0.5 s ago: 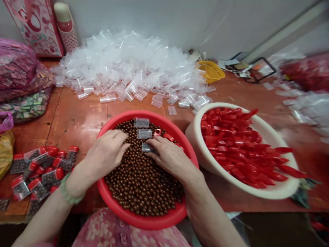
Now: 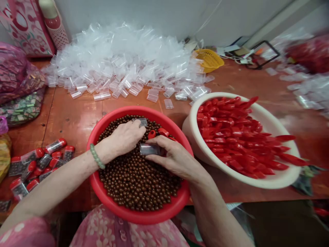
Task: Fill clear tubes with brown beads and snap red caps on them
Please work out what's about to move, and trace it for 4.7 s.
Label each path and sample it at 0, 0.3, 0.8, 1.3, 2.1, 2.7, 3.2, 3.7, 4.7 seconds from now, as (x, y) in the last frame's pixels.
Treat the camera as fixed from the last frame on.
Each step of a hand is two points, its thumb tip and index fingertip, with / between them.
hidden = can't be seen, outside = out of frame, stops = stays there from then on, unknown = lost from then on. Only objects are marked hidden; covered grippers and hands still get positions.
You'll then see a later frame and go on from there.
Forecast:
clear plastic tube: hidden hidden hidden hidden (126, 156) (115, 150) (122, 149) (119, 149) (118, 149)
clear plastic tube: (149, 149) hidden hidden hidden (139, 162) (134, 162) (133, 165) stops
red plastic cap: (152, 134) (152, 134) (152, 134) (152, 134) (152, 134) (152, 134) (143, 140) (125, 149) (121, 149)
left hand: (137, 134)/(139, 134) (119, 148)/(121, 149) (114, 151)/(114, 155) (116, 152)/(115, 158) (127, 164)/(130, 156) (121, 159)/(125, 145) (124, 156)/(131, 145) (131, 161)/(125, 147) (123, 153)/(125, 152)
right hand: (147, 154)/(144, 146) (151, 157)/(140, 157) (151, 160)/(143, 163) (139, 167)/(135, 170) (139, 169)/(132, 160) (144, 160)/(138, 156) (145, 142)/(142, 142) (134, 132)/(134, 135) (130, 151)/(125, 143)

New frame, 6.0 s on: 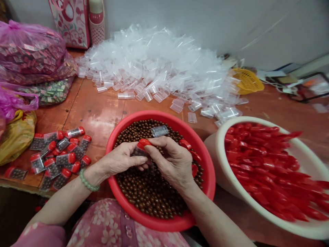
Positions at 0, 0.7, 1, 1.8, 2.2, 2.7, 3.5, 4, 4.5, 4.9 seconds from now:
clear plastic tube: (140, 152) (137, 149) (137, 151) (132, 160) hidden hidden hidden hidden hidden hidden
clear plastic tube: (152, 167) (152, 167) (152, 167) (152, 167) (152, 167) (152, 164) (142, 161) (143, 158) (139, 156) (144, 156)
red plastic cap: (144, 144) (137, 142) (137, 145) (130, 151) hidden hidden hidden hidden hidden hidden
red plastic cap: (188, 148) (188, 148) (188, 148) (188, 148) (188, 148) (188, 148) (177, 139) (153, 152) (151, 154) (160, 150)
left hand: (157, 161)/(151, 159) (156, 155)/(153, 157) (155, 156)/(154, 156) (127, 139)/(136, 151) (67, 141)/(66, 140) (139, 169)/(141, 147) (145, 167)/(145, 157) (152, 168)/(151, 157) (151, 165)/(150, 152) (146, 161)/(156, 158)
right hand: (146, 147)/(145, 144) (131, 159)/(136, 138) (134, 158)/(135, 141) (129, 164)/(129, 140) (157, 172)/(151, 154) (150, 171)/(143, 160) (175, 141)/(173, 137) (155, 154)/(148, 147) (150, 158)/(145, 144) (160, 154)/(157, 146)

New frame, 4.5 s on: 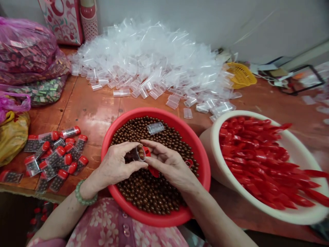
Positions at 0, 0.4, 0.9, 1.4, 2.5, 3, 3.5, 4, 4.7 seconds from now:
clear plastic tube: (135, 154) (140, 155) (137, 153) (134, 147) (130, 148) (129, 146) stops
red plastic cap: (147, 152) (155, 148) (143, 146) (153, 145) (133, 136) (133, 134) (132, 133) (131, 133) (133, 136)
left hand: (147, 163)/(146, 150) (142, 160)/(152, 155) (145, 163)/(150, 157) (140, 158)/(145, 144) (131, 143)/(140, 144) (129, 140)/(138, 142) (130, 139)/(139, 142) (130, 140)/(138, 142) (134, 141)/(142, 136)
right hand: (146, 156)/(140, 142) (155, 151)/(152, 143) (148, 149)/(140, 140) (158, 148)/(153, 141) (140, 137)/(137, 136) (138, 135)/(137, 136) (138, 133)/(137, 134) (136, 135)/(136, 138) (138, 139)/(136, 141)

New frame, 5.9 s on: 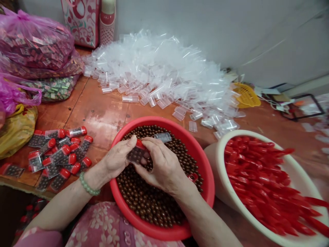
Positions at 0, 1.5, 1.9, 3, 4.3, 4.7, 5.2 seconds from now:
clear plastic tube: (137, 154) (140, 159) (134, 154) hidden (56, 145) stops
clear plastic tube: (163, 137) (163, 137) (163, 137) (161, 139) (147, 150) (138, 154) (150, 157)
red plastic cap: (141, 144) (140, 147) (138, 144) hidden (63, 140) stops
left hand: (139, 135)/(147, 151) (152, 152)/(155, 153) (134, 131)/(147, 151) (72, 138)/(72, 133) (138, 158)/(141, 139) (130, 149)/(136, 136) (149, 161)/(153, 149)
right hand: (136, 160)/(138, 143) (133, 161)/(135, 139) (129, 160)/(136, 137) (160, 144)/(153, 137) (150, 154)/(143, 150) (138, 162)/(131, 151) (156, 163)/(144, 155)

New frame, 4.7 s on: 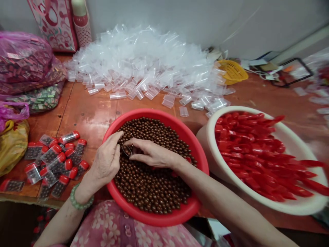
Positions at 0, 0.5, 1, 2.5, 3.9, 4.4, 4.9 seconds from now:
clear plastic tube: (129, 150) (138, 152) (142, 152) (133, 154) (127, 147) (134, 152) (133, 151)
red plastic cap: (155, 164) (155, 164) (157, 161) (148, 144) hidden (146, 141) (144, 143)
left hand: (119, 146)/(123, 133) (138, 155)/(141, 142) (144, 157)/(147, 150) (143, 159)/(142, 153) (140, 151)/(137, 144) (145, 158)/(142, 151) (143, 157)/(141, 156)
right hand: (130, 157)/(123, 148) (144, 156)/(132, 150) (162, 165)/(152, 158) (150, 145)/(142, 139) (142, 154)/(130, 143) (147, 143)/(141, 135) (146, 145)/(138, 137)

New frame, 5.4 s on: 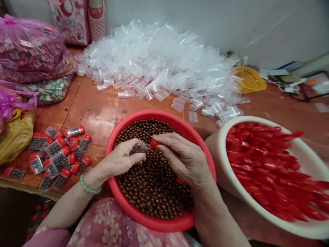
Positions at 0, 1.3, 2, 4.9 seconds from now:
red plastic cap: (155, 144) (139, 139) (138, 142) hidden
left hand: (147, 156)/(147, 154) (148, 153)/(145, 153) (144, 151)/(142, 159) (150, 99)/(152, 90)
right hand: (158, 146)/(150, 140) (129, 162)/(137, 136) (131, 157)/(134, 137) (152, 93)/(149, 88)

